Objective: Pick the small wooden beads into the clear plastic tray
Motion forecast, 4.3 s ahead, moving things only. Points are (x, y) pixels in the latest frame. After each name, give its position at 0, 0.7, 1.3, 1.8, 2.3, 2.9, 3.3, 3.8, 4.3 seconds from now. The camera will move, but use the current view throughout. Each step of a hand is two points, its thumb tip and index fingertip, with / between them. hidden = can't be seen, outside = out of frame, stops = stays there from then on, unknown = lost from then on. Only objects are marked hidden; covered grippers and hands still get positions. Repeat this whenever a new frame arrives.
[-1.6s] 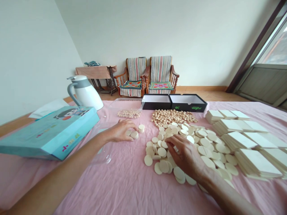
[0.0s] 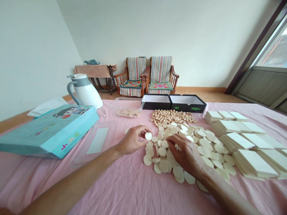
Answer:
round wooden disc: (148, 136) (142, 126) (141, 125) (140, 124) (140, 125) (140, 126) (142, 128) (144, 131) (142, 130)
left hand: (150, 140)/(153, 134) (143, 130)/(145, 126) (143, 129)/(143, 122) (140, 127)/(143, 121) (139, 129)/(143, 121) (141, 131)/(146, 123) (141, 131)/(145, 131) (143, 135)/(149, 134) (137, 135)/(139, 134)
right hand: (170, 142)/(167, 143) (170, 142)/(166, 145) (169, 143)/(166, 146) (169, 142)/(166, 145) (169, 144)/(166, 146) (169, 143)/(166, 146) (169, 143)/(166, 146) (171, 142)/(168, 145) (180, 134)/(176, 134)

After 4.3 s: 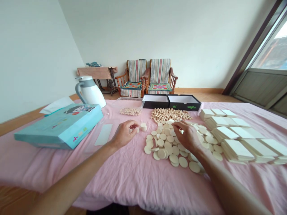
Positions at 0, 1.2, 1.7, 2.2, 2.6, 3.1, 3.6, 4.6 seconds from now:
left hand: (138, 128)/(140, 128) (156, 134)/(160, 134) (144, 143)/(149, 144) (142, 141)/(146, 142) (141, 139)/(145, 140) stops
right hand: (175, 127)/(171, 128) (176, 126)/(173, 126) (157, 115)/(155, 115) (148, 103)/(146, 103) (148, 101)/(146, 102) (155, 111)/(152, 111) (149, 102)/(148, 103) (145, 100)/(144, 101)

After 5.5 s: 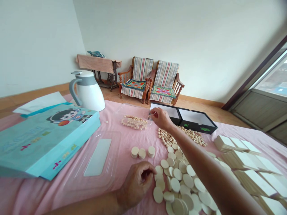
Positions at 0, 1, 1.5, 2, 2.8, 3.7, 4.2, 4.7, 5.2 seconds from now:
right hand: (154, 116)/(151, 115) (156, 117)/(153, 114) (162, 131)/(158, 131) (162, 133)/(160, 133) (162, 131)/(159, 131) (160, 121)/(158, 122) (162, 125)/(159, 124) (160, 121)/(157, 120) (164, 137)/(161, 137)

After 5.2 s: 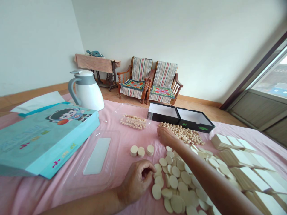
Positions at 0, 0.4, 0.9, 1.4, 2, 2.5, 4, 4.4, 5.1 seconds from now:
right hand: (162, 136)/(159, 136) (156, 117)/(154, 116) (164, 136)/(160, 137) (159, 125)/(157, 124) (161, 125)/(158, 126) (159, 123)/(158, 123) (153, 115)/(151, 113) (165, 137)/(162, 137) (154, 116)/(152, 115)

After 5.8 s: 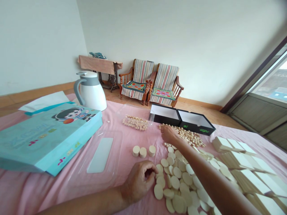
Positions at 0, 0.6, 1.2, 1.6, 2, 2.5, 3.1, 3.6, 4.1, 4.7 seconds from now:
left hand: (151, 175)/(158, 176) (151, 175)/(158, 175) (152, 171)/(158, 172) (155, 171)/(160, 173) (152, 171)/(156, 174) (150, 174)/(156, 175) (151, 172)/(156, 174) (151, 151)/(156, 148) (163, 128)/(164, 130) (158, 120)/(160, 120)
right hand: (165, 133)/(162, 133) (161, 126)/(158, 125) (168, 159)/(164, 161) (174, 158)/(170, 159) (175, 134)/(171, 134) (167, 128)/(165, 129) (164, 118)/(162, 118) (187, 150)/(184, 151) (182, 154)/(179, 157) (181, 155)/(177, 157)

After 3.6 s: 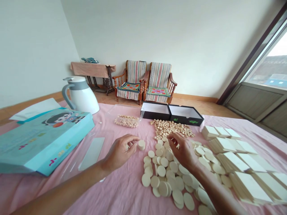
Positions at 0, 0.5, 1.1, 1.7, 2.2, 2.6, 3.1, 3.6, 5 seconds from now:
left hand: (136, 144)/(141, 142) (152, 124)/(154, 125) (145, 116)/(147, 116) (152, 125)/(154, 124) (153, 122)/(154, 122) (139, 111)/(139, 111) (155, 138)/(156, 138) (133, 111)/(134, 110) (138, 111)/(138, 111)
right hand: (170, 140)/(168, 142) (167, 145)/(165, 148) (167, 146)/(164, 148) stops

